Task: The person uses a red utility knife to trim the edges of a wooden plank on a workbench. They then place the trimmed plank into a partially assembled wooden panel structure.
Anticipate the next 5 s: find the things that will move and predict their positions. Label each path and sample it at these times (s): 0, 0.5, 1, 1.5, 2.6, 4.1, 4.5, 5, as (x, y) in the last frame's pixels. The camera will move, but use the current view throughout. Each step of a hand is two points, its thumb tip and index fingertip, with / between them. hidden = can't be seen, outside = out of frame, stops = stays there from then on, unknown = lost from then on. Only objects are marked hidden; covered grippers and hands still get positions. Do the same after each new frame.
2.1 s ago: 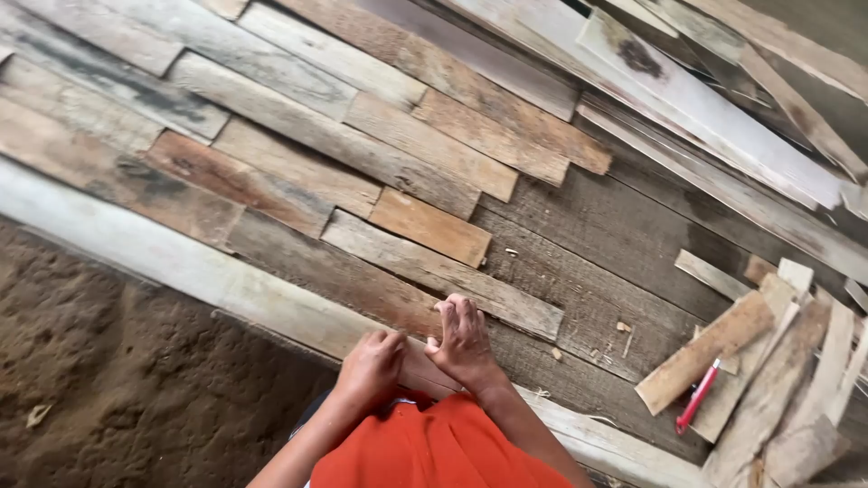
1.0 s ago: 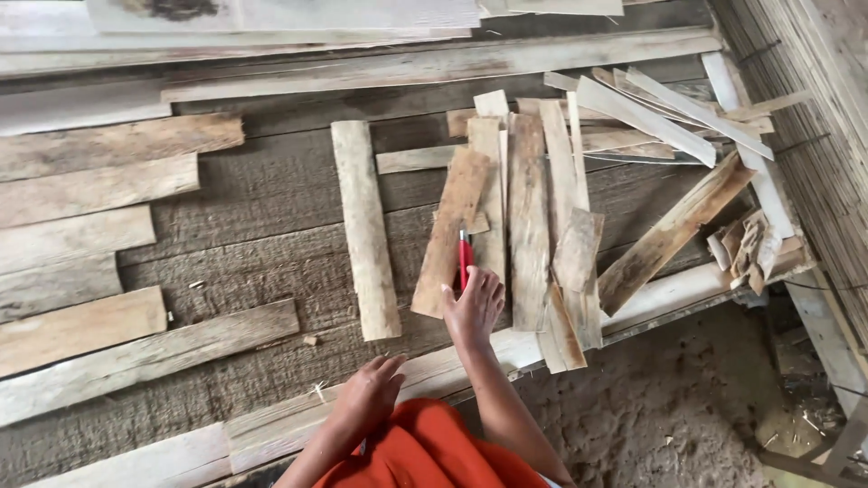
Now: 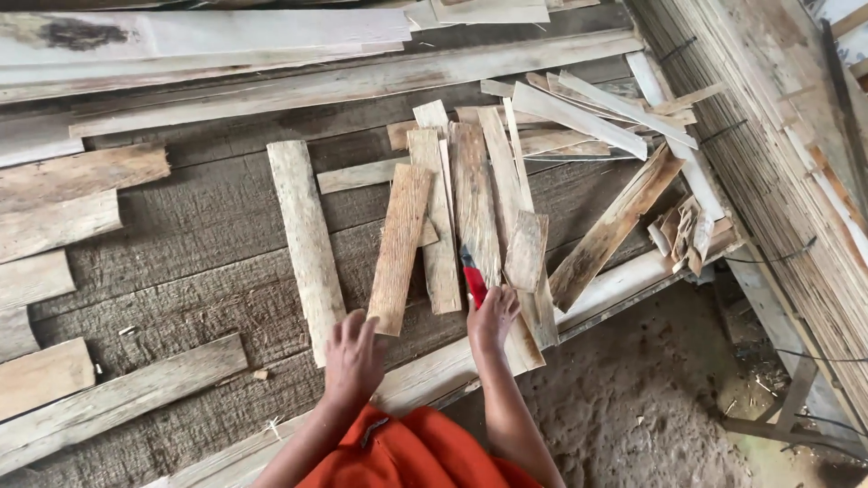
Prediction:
red utility knife: (473, 279) (450, 295) (491, 283) (380, 290) (432, 282) (379, 303) (426, 263) (432, 265)
rough-grained wooden plank with frayed edge: (476, 221) (447, 226) (432, 234) (337, 242) (352, 257) (330, 252) (324, 251) (342, 253)
pale speckled wooden plank: (306, 252) (306, 252) (306, 252) (306, 252) (434, 226) (459, 214) (461, 196) (459, 194)
left hand: (376, 342)/(374, 319) (443, 310)/(441, 297) (427, 300)/(421, 289) (333, 324)/(331, 328) (355, 322)/(358, 314) (342, 316)/(327, 296) (338, 317)/(324, 296) (350, 320)/(336, 300)
right hand: (472, 297)/(486, 298) (452, 295)/(462, 295) (478, 280)/(478, 279) (365, 312)/(364, 306) (411, 288)/(421, 286) (362, 321)/(361, 313) (413, 285)/(433, 270) (432, 281)/(437, 262)

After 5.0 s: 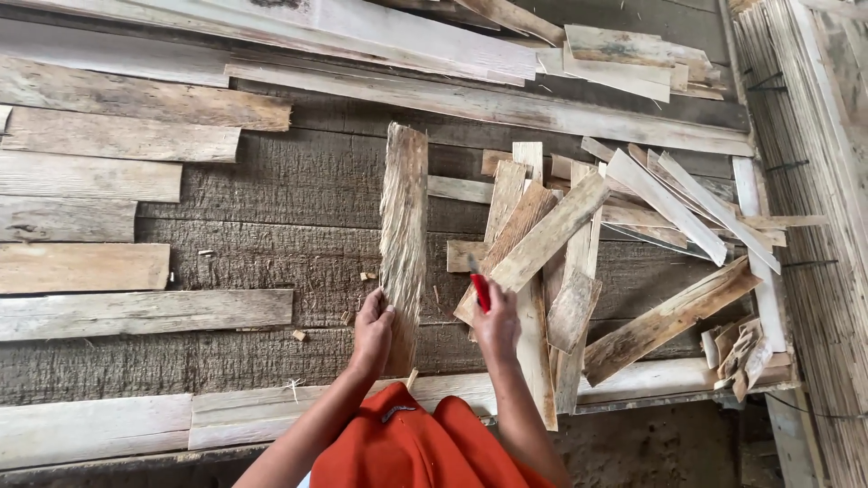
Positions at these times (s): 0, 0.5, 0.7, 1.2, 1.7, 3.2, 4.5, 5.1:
red utility knife: (480, 289) (484, 290) (480, 280) (500, 278) (565, 297) (488, 251) (398, 230) (403, 255)
rough-grained wooden plank with frayed edge: (403, 248) (421, 250) (419, 244) (398, 218) (378, 304) (373, 229) stops
short orange-brown wooden plank: (507, 244) (507, 244) (525, 247) (553, 246) (556, 258) (496, 239) stops
pale speckled wooden plank: (545, 237) (549, 247) (550, 247) (544, 255) stops
left hand: (392, 312)/(385, 289) (406, 317)/(402, 292) (402, 311)/(395, 283) (372, 298)/(367, 269) (327, 258)/(333, 257) (386, 290)/(364, 250) (404, 301)/(392, 262) (400, 302)/(390, 261)
right hand: (475, 304)/(486, 288) (469, 302)/(498, 289) (458, 298)/(503, 277) (492, 303)/(511, 287) (535, 309)/(542, 306) (472, 256)/(476, 265) (390, 253)/(402, 227) (398, 275)/(411, 250)

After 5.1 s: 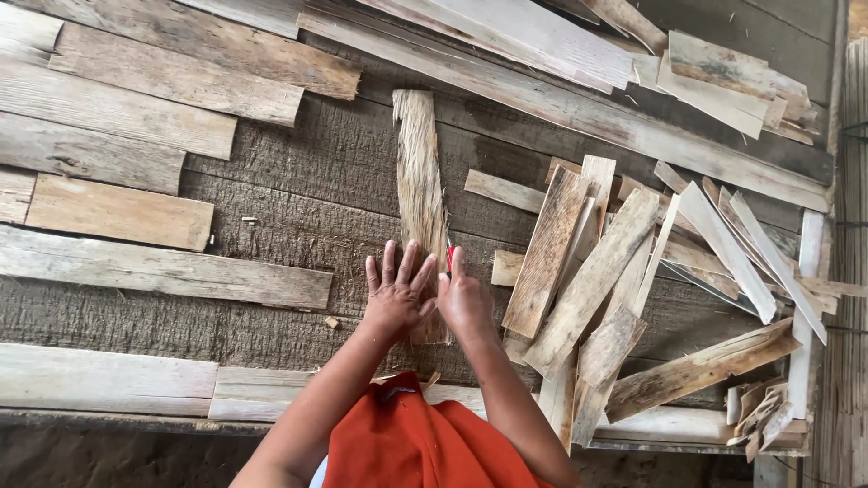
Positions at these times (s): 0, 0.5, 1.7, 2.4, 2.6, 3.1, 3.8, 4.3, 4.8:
red utility knife: (450, 258) (453, 282) (466, 304) (456, 303) (456, 307) (456, 320) (454, 340) (463, 378) (455, 283)
left hand: (436, 303)/(433, 259) (438, 309)/(433, 257) (437, 328)/(433, 259) stops
right hand: (443, 279)/(459, 253) (448, 305)/(462, 279) (459, 323)/(472, 286) (453, 327)/(464, 293) (450, 333)/(463, 300) (451, 349)/(465, 315) (448, 372)/(465, 333) (458, 403)/(473, 360) (450, 305)/(464, 270)

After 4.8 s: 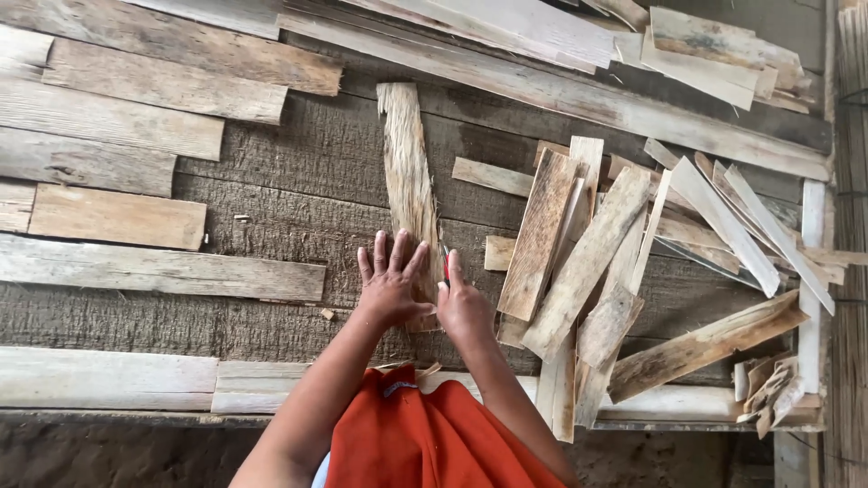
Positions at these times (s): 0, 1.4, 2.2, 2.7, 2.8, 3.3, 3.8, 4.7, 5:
red utility knife: (446, 268) (452, 340) (455, 286) (481, 266) (455, 261) (430, 233) (428, 255) (431, 269) (433, 271)
left hand: (433, 314)/(424, 246) (437, 315)/(427, 245) (411, 266)/(393, 246) (400, 275)/(391, 235) (418, 286)/(402, 238) (424, 298)/(407, 239) (422, 297)/(407, 240) unknown
right hand: (442, 290)/(454, 255) (448, 375)/(462, 330) (435, 308)/(448, 309) (468, 262)/(474, 271) (440, 258)/(446, 261) (424, 252)/(437, 220) (416, 272)/(431, 237) (424, 288)/(436, 253) (428, 290)/(439, 256)

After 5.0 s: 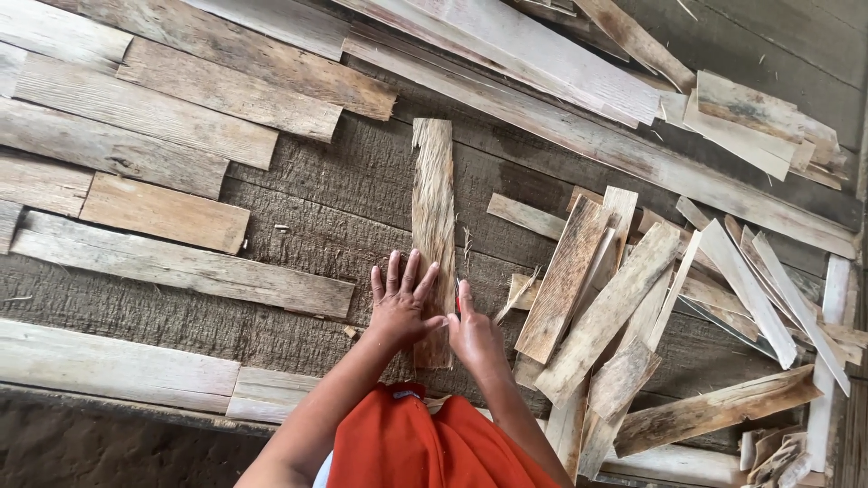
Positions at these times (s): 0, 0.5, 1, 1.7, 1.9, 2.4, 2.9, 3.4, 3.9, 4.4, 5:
red utility knife: (458, 301) (457, 306) (518, 316) (527, 327) (522, 329) (505, 320) (452, 309) (503, 313) (544, 307) (472, 333) (443, 327)
rough-grained wooden plank with frayed edge: (433, 243) (433, 243) (433, 243) (432, 240) (432, 241) (432, 241) (430, 241) (447, 231) (371, 272) (398, 265) (398, 268)
short orange-brown wooden plank: (563, 279) (563, 279) (563, 279) (518, 263) (507, 265) (526, 257) (525, 261) (525, 261) (554, 257) (469, 269) (448, 271)
left hand: (446, 324)/(436, 267) (446, 324)/(436, 266) (448, 325)/(437, 265) (398, 307)/(414, 255) (421, 311)/(425, 266) (425, 305)/(422, 261) (411, 284)/(408, 261) (408, 254)/(412, 234) (367, 249)/(355, 255) (402, 244)/(391, 238) (427, 275)/(445, 254)
right hand: (451, 320)/(466, 286) (447, 322)/(464, 284) (501, 328)/(520, 321) (498, 330)/(511, 321) (496, 328)/(507, 322) (511, 340)/(517, 331) (422, 334)/(450, 316) (484, 316)/(503, 319) (506, 321)/(540, 315) (445, 354)/(482, 325) (419, 349)/(458, 319)

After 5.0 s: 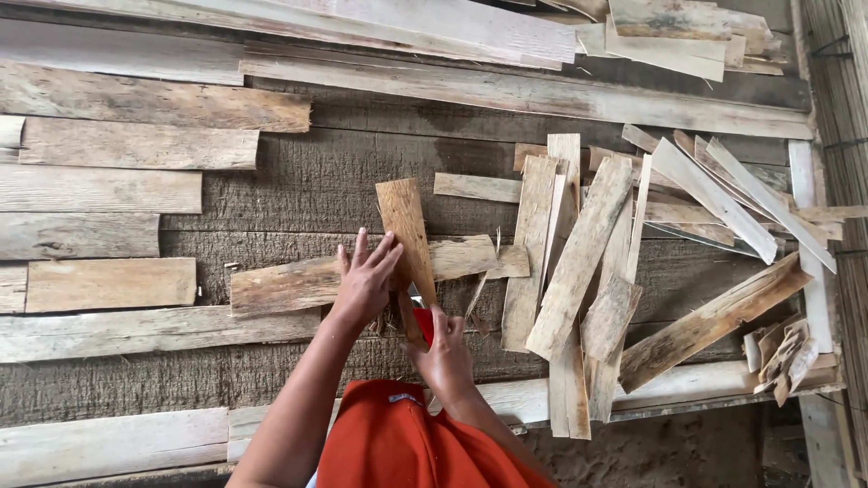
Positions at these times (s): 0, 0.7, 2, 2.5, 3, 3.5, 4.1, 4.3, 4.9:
red utility knife: (422, 320) (434, 323) (437, 269) (437, 265) (436, 262) (436, 258) (441, 295) (439, 293) (449, 292)
left hand: (390, 274)/(402, 249) (418, 293)/(410, 247) stops
right hand: (403, 347)/(434, 308) (418, 342)/(435, 309) (432, 276)/(437, 245) (428, 282)/(437, 256) (435, 323)/(443, 290) (429, 271)/(438, 272) (431, 290)/(439, 285) (432, 298)/(441, 290) (444, 296)/(449, 291)

